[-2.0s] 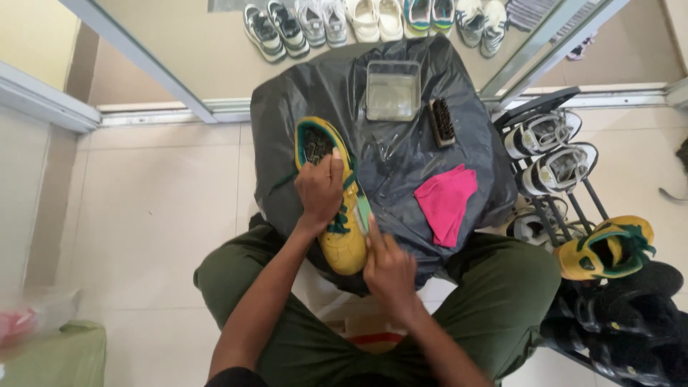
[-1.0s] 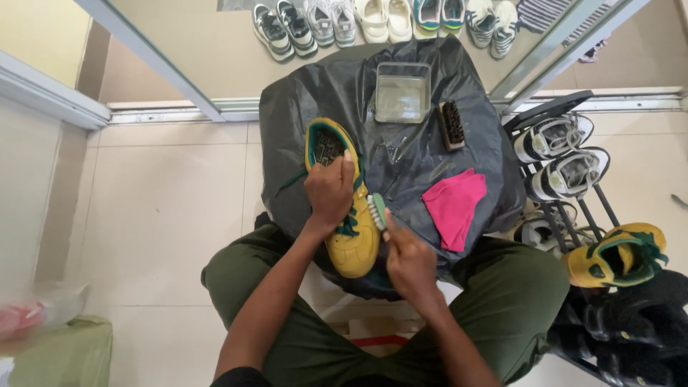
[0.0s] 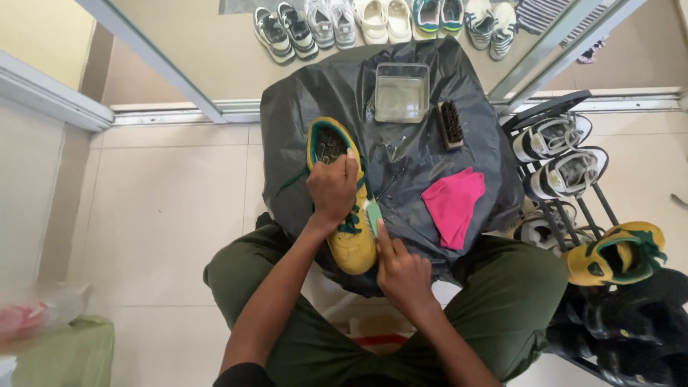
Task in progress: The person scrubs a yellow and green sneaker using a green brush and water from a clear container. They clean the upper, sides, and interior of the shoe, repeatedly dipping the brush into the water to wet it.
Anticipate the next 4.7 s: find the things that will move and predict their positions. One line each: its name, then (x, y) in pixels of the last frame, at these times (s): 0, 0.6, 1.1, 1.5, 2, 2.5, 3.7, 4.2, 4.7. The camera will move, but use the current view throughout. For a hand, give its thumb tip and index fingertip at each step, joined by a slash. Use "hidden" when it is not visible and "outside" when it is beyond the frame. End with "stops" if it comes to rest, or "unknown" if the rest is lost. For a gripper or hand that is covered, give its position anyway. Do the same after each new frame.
yellow and green sneaker: (343, 197) (347, 196) (350, 198) (347, 177) (347, 170) stops
green scrub brush: (375, 223) (379, 251) (451, 168) (407, 79) (412, 88) (435, 136) (404, 156) (422, 146) (414, 153)
left hand: (352, 156)/(346, 184) (359, 156)/(353, 184) (348, 152)/(340, 170) (329, 136)/(327, 158) (354, 144)/(337, 160) (354, 173)/(341, 169) (344, 152)/(341, 172) (345, 151)/(343, 180) (339, 150)/(337, 179)
right hand: (380, 249)/(379, 221) (386, 281)/(383, 252) (455, 195)/(456, 171) (412, 93)/(408, 87) (416, 98)/(414, 91) (449, 156)/(447, 126) (418, 190)/(407, 157) (429, 176)/(422, 146) (420, 180)/(414, 153)

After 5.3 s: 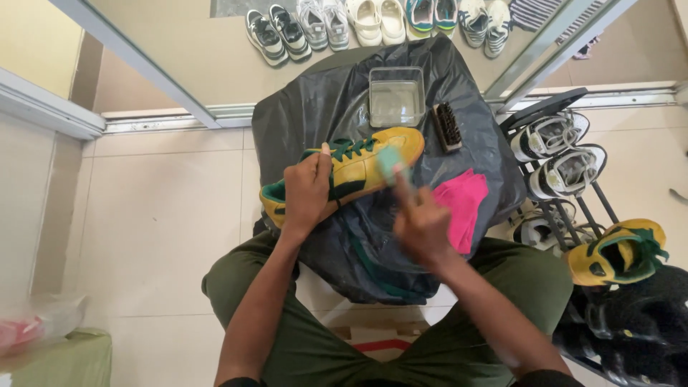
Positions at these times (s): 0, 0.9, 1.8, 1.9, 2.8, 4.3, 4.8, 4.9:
green scrub brush: (392, 169) (359, 203) (402, 166) (424, 152) (386, 178) (434, 149) (389, 179) (377, 189)
left hand: (325, 149)/(322, 184) (318, 145)/(318, 187) (314, 143)/(315, 183) (317, 143)/(315, 184) (329, 143)/(326, 181) (341, 158)/(333, 176) (336, 149)/(329, 180) (330, 147)/(330, 182)
right hand: (403, 205)/(388, 179) (384, 229)/(360, 204) (425, 199)/(406, 173) (438, 186)/(424, 159) (406, 212)/(387, 188) (446, 183)/(432, 154) (408, 212)/(392, 188) (396, 219)/(379, 198)

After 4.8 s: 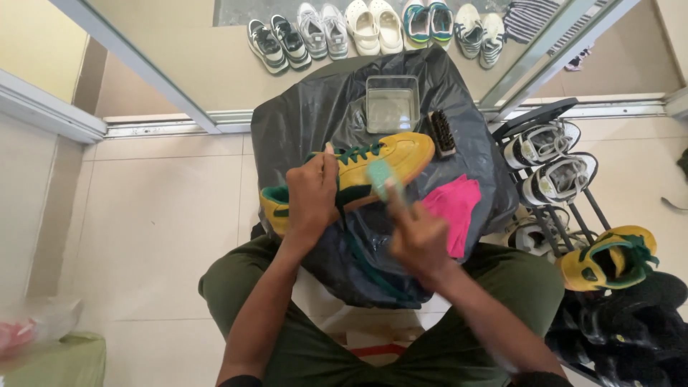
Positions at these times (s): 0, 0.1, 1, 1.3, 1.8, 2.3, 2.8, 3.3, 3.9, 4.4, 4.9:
yellow and green sneaker: (346, 180) (347, 181) (349, 182) (346, 180) (351, 180) (350, 181) (339, 185) (330, 182) (340, 196) stops
green scrub brush: (384, 182) (372, 191) (373, 191) (368, 196) (369, 188) (368, 187) (387, 173) (451, 147) (444, 143) (404, 100) (396, 99)
left hand: (333, 152)/(326, 182) (327, 150)/(326, 184) (317, 151)/(317, 192) (318, 147)/(317, 191) (345, 164)/(336, 178) (339, 161)/(337, 164) (341, 164)/(336, 185) (324, 168)/(319, 191) (349, 190)/(332, 203) (341, 196)/(318, 204) (288, 176)/(283, 155)
right hand: (402, 215)/(386, 190) (391, 221)/(374, 200) (399, 218)/(381, 197) (388, 227)/(370, 205) (385, 217)/(373, 192) (384, 215)/(372, 191) (400, 207)/(388, 182) (455, 169)/(453, 145) (457, 161)/(456, 147) (411, 113)/(415, 98) (404, 110)/(411, 101)

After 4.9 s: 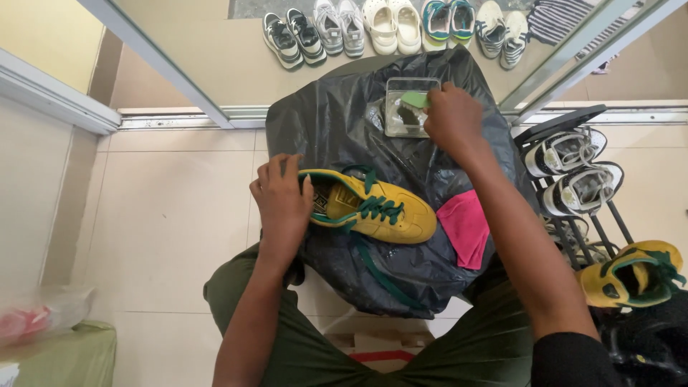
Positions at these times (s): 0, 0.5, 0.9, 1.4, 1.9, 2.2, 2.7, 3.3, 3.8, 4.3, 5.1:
yellow and green sneaker: (357, 206) (361, 204) (341, 217) (356, 189) (360, 194) (358, 195) (358, 190) (356, 165) stops
green scrub brush: (417, 101) (429, 101) (436, 104) (435, 115) (438, 113) (437, 119) (442, 122) (432, 167) (411, 216) (411, 215) (387, 238)
left hand: (304, 181)/(300, 159) (294, 167)/(316, 159) (371, 151)/(398, 159) (429, 201)/(420, 206) (429, 206)/(424, 183) (434, 208)/(413, 196) (422, 214)/(420, 200) (360, 222)/(378, 207) (373, 224)/(380, 219) stops
right hand: (425, 114)/(432, 104) (437, 112)/(441, 102) (444, 116)/(449, 105) (442, 129)/(446, 115) (442, 125)/(448, 113) (440, 133)/(446, 121) (448, 142)/(453, 123) (439, 180)/(440, 159) (423, 211)/(427, 207) (431, 205)/(430, 209) (410, 222)/(411, 236)

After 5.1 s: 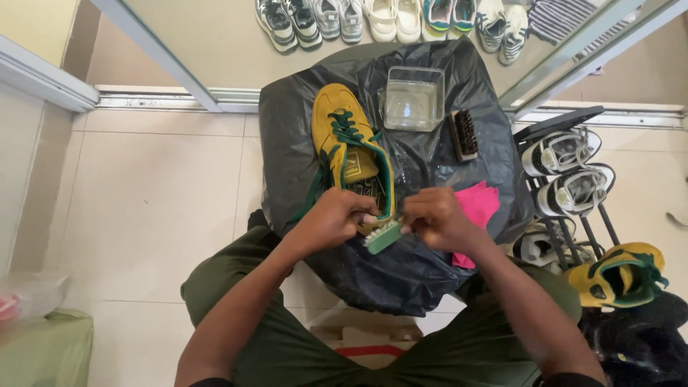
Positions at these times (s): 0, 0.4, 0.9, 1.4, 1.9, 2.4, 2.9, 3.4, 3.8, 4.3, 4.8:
green scrub brush: (386, 235) (387, 230) (399, 217) (383, 232) (388, 224) (430, 189) (415, 202) (410, 204) (400, 220) (406, 220) (417, 212)
left hand: (375, 216)/(383, 212) (385, 221)/(377, 217) (394, 237)/(382, 217) (365, 226)/(367, 212) (367, 213)/(364, 211) (371, 214)/(361, 214) (371, 215)/(359, 213) (370, 213)/(356, 215) (368, 209)/(367, 213) (374, 212)/(364, 212) (374, 209)/(363, 213)
right hand: (410, 219)/(411, 234) (411, 214)/(413, 227) (421, 204)/(427, 214) (387, 231)/(408, 219) (397, 220)/(419, 215) (434, 189)/(459, 190) (424, 199)/(445, 199) (420, 203)/(439, 202) (404, 220)/(430, 226) (409, 219)/(439, 230) (424, 208)/(449, 222)

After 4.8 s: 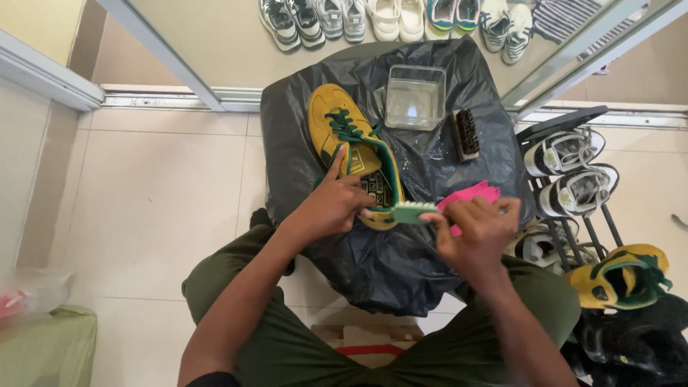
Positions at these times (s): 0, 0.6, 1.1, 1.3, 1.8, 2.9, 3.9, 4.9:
green scrub brush: (416, 213) (398, 220) (389, 230) (395, 224) (397, 218) (392, 234) (410, 216) (396, 218)
right hand: (423, 209)/(448, 223) (402, 222)/(430, 233) (396, 227)/(422, 236) (400, 225)/(427, 234) (403, 221)/(426, 226) (394, 232)/(418, 239) (416, 215)/(440, 225) (401, 216)/(426, 225)

